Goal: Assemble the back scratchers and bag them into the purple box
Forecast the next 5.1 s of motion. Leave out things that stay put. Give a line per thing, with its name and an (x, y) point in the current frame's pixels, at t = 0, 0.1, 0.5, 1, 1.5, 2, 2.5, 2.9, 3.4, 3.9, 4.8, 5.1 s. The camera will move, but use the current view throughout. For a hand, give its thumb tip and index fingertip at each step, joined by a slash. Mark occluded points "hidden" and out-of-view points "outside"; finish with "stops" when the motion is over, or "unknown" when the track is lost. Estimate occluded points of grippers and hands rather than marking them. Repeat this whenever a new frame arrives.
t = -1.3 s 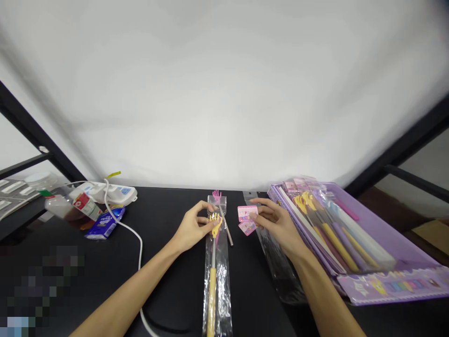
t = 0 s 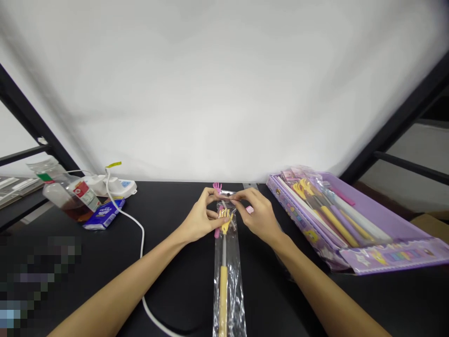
yellow back scratcher in clear bag: (226, 265) (225, 266) (225, 268) (226, 269) (226, 270) (225, 275) (225, 272) (223, 265) (223, 267) (226, 264) (227, 260) (228, 259)
small pink label card: (228, 195) (228, 196) (235, 190) (230, 195) (234, 193) (237, 198) (235, 200) (234, 199) (235, 201) (233, 197) (236, 194) (236, 194)
left hand: (231, 219)/(218, 201) (231, 220)/(218, 200) (234, 225)/(231, 197) (233, 225)/(226, 183) (234, 225)/(225, 202) (235, 228)/(230, 209) (235, 225)/(227, 207) (233, 219)/(223, 200) (234, 221)/(225, 202) (234, 216)/(222, 199) (237, 220)/(225, 191) (236, 220)/(224, 193)
right hand: (236, 201)/(232, 202) (239, 199)/(237, 201) (244, 192)/(246, 193) (237, 202)/(236, 202) (244, 194)/(245, 195) (242, 196)/(241, 194) (237, 206)/(235, 197) (237, 203)/(238, 194) (239, 199)/(238, 196) (239, 199)/(243, 183) (241, 194)/(242, 190) (241, 196)/(244, 188)

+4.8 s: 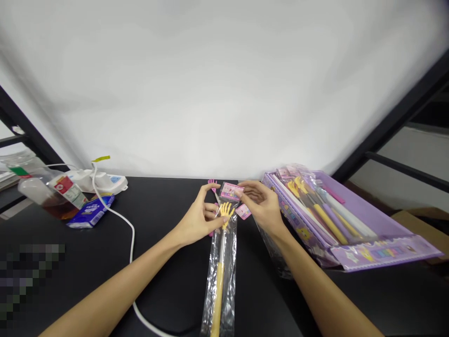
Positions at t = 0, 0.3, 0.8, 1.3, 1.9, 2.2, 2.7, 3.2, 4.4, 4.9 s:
yellow back scratcher in clear bag: (222, 259) (222, 258) (231, 230) (335, 190) (319, 206) (315, 210) stops
small pink label card: (232, 192) (232, 191) (210, 169) (316, 136) hidden hidden hidden hidden hidden hidden
telescopic metal rod with pink claw: (217, 198) (217, 198) (217, 198) (217, 198) (217, 198) (217, 198) (219, 202) (221, 207) (252, 198) (252, 198)
pink handle grip: (211, 233) (211, 233) (211, 233) (211, 233) (211, 233) (211, 233) (211, 233) (206, 226) (194, 211) (193, 211)
left hand: (232, 218)/(221, 189) (231, 219)/(220, 190) (223, 192)/(195, 165) (291, 187)/(290, 179) (305, 206)/(301, 194) (268, 195)/(267, 196) (205, 216)/(208, 209) (216, 227)/(217, 217) (208, 207)/(213, 205) (210, 208)/(212, 206)
right hand: (237, 192)/(238, 187) (237, 194)/(240, 185) (230, 216)/(240, 210) (328, 186)/(328, 182) (319, 201)/(321, 206) (297, 175)/(296, 184) (223, 211)/(225, 205) (227, 221)/(222, 211) (233, 185)/(234, 199) (234, 185)/(235, 199)

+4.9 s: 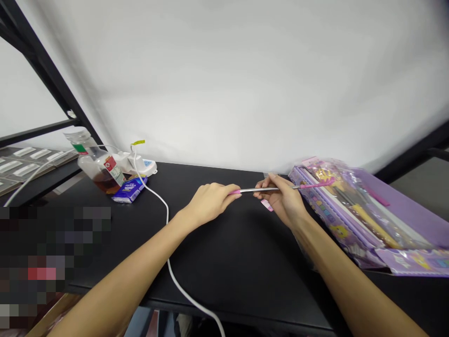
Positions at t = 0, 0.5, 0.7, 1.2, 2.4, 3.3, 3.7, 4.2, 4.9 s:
telescopic metal rod with pink claw: (286, 188) (285, 192) (290, 192) (277, 184) (315, 161) (328, 175) (314, 172) (313, 173) (277, 177)
pink handle grip: (235, 192) (230, 199) (231, 200) (231, 194) (267, 205) (271, 202) (267, 203) (268, 202) (235, 184)
left hand: (240, 195)/(240, 194) (244, 199)/(235, 212) (246, 201)/(238, 213) (239, 197)/(240, 198) (258, 217)/(257, 216) (255, 212)/(255, 211) (256, 213)/(255, 213) (258, 214)/(252, 215) (237, 187)/(235, 183)
right hand: (268, 173)/(266, 188) (267, 178)/(263, 193) (265, 178)/(262, 195) (312, 153)/(303, 174) (282, 131)/(288, 171) (324, 139)/(321, 171) (296, 136)/(302, 172) (291, 141)/(296, 176) (273, 168)/(281, 179)

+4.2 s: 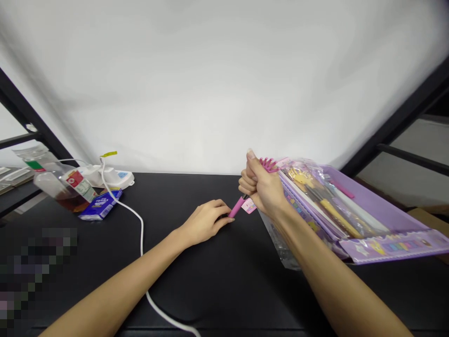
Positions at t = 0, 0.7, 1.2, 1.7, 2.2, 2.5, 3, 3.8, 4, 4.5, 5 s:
telescopic metal rod with pink claw: (258, 179) (244, 183) (242, 178) (255, 181) (255, 183) (265, 184) (266, 186) (228, 193) (226, 195) (240, 186) (246, 186)
pink handle grip: (236, 208) (209, 192) (154, 190) (153, 192) (152, 193) (152, 189) (164, 189) (164, 195) (172, 202) (161, 188) (150, 195)
left hand: (235, 219)/(231, 220) (212, 194)/(212, 190) (201, 187)/(199, 187) (205, 186)/(207, 184) (220, 189)/(221, 187) (221, 188)/(222, 185) (208, 189)/(208, 185) (211, 197)/(208, 196) (221, 200)/(216, 199) (208, 189)/(209, 185) (221, 189)/(224, 183)
right hand: (248, 148)/(261, 179) (241, 173)/(252, 183) (279, 155)/(282, 172) (331, 150)/(315, 174) (353, 153)/(328, 178) (372, 157)/(341, 181) (355, 161)/(326, 182) (250, 180)/(252, 194) (231, 189)/(239, 195) (268, 170)/(267, 183) (290, 163)/(279, 181)

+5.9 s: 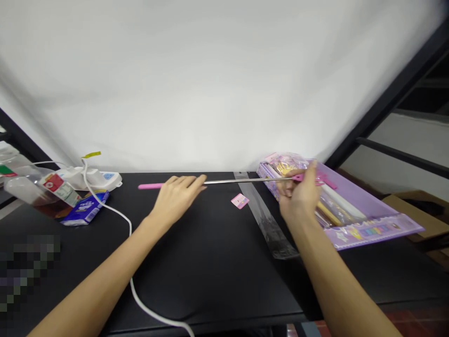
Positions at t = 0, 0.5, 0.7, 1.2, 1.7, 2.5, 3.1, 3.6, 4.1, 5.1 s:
telescopic metal rod with pink claw: (246, 181) (227, 191) (216, 187) (223, 180) (227, 184) (214, 172) (219, 186) (225, 202) (225, 200) (227, 188)
pink handle grip: (151, 186) (171, 200) (165, 197) (183, 198) (201, 199) (198, 198) (191, 198) (196, 206) (197, 204) (200, 201)
long clear plastic bag: (262, 217) (262, 217) (262, 217) (274, 219) (274, 220) (215, 210) (254, 179) (255, 181) (249, 186) (246, 180)
left hand: (202, 187)/(204, 181) (221, 195)/(213, 194) (207, 192)/(208, 184) (206, 195)/(211, 191) (209, 198)/(213, 200) (218, 196)/(218, 191) (205, 195)/(212, 188) (205, 207)/(219, 201) (206, 204)/(216, 199) (210, 199)/(214, 196)
right hand: (314, 157)/(293, 178) (234, 175)/(231, 201) (253, 165)/(244, 189) (255, 199)/(259, 187) (264, 203)/(264, 199) (224, 189)/(226, 198) (253, 169)/(256, 171) (250, 170)/(252, 174) (240, 178)/(242, 181) (244, 173)/(240, 176)

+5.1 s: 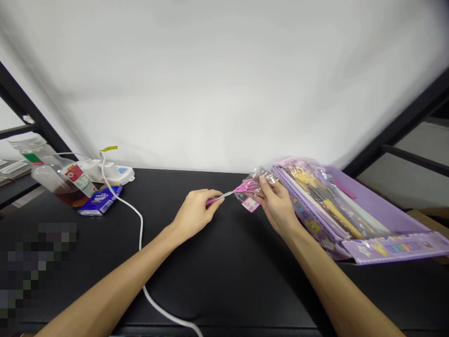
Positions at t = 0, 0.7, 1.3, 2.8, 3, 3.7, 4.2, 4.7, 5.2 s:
telescopic metal rod with pink claw: (240, 189) (238, 188) (263, 180) (278, 180) (288, 177) (273, 179) (257, 182) (255, 179) (253, 172)
pink handle grip: (211, 200) (212, 204) (225, 196) (241, 191) (246, 193) (251, 197) (244, 214) (237, 223) (233, 216)
long clear plastic bag: (261, 183) (256, 182) (279, 174) (275, 181) (275, 183) (263, 188) (252, 195) (252, 188) (250, 182)
left hand: (222, 199)/(226, 197) (226, 199)/(227, 198) (224, 201)/(222, 193) (228, 199)/(229, 187) (232, 202)/(232, 194) (224, 202)/(230, 179) (245, 232)/(240, 210) (245, 239)/(236, 230) (241, 230)/(216, 219)
right hand: (260, 175)/(254, 178) (256, 178)/(253, 176) (271, 172)/(271, 176) (241, 190)/(240, 188) (236, 195)/(235, 191) (258, 179)/(253, 181) (244, 190)/(238, 191) (241, 195)/(231, 196) (243, 197)/(237, 188)

